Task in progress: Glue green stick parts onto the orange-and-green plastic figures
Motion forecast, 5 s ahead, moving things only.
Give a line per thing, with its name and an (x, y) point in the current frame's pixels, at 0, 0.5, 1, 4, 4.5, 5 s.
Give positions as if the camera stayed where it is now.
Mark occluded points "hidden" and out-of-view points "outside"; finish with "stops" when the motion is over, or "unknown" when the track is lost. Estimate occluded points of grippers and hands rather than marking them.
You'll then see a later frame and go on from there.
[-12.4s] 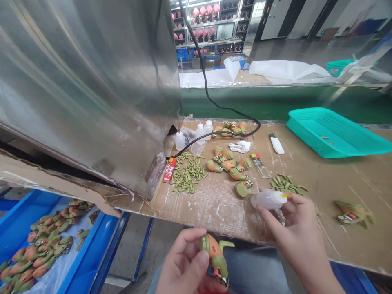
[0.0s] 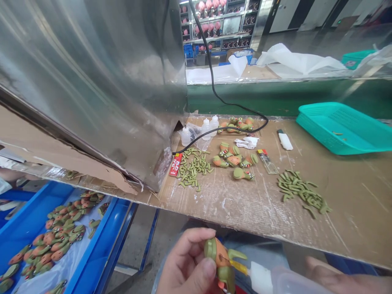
orange-and-green plastic figure: hidden hidden (214, 245) hidden hidden (243, 252)

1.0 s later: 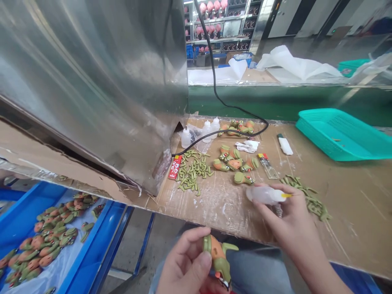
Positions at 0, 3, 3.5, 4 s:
orange-and-green plastic figure: (217, 257) hidden hidden (248, 265)

